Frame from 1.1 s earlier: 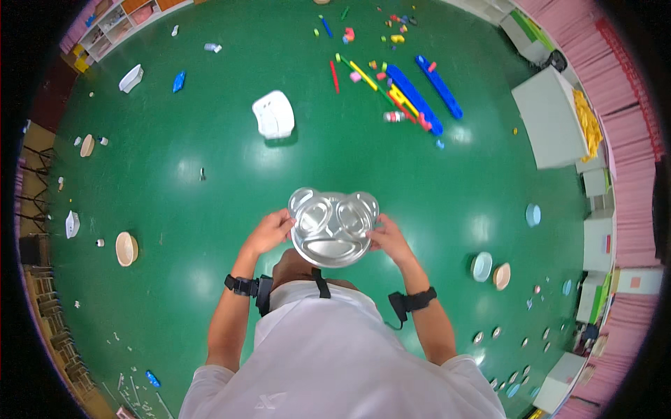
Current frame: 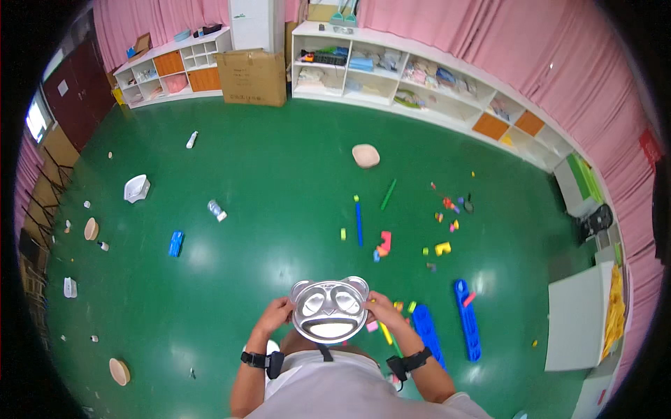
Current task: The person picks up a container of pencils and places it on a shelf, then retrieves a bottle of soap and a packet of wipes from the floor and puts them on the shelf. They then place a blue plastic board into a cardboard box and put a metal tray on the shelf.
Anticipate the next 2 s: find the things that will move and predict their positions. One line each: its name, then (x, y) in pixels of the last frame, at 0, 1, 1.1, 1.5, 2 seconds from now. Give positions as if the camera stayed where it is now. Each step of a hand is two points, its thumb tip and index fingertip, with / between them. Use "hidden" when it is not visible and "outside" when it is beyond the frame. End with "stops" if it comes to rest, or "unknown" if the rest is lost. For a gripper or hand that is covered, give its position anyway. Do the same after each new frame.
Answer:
bear-shaped metal tray: (329, 309) (332, 87) (332, 79) (338, 56) (341, 37)
left hand: (294, 302)/(294, 310) (314, 83)/(313, 85) (315, 74)/(315, 75) (325, 52)/(325, 52) (330, 37)/(330, 36)
right hand: (360, 301)/(362, 302) (350, 87)/(351, 90) (349, 80)/(350, 82) (352, 58)/(352, 59) (351, 38)/(352, 38)

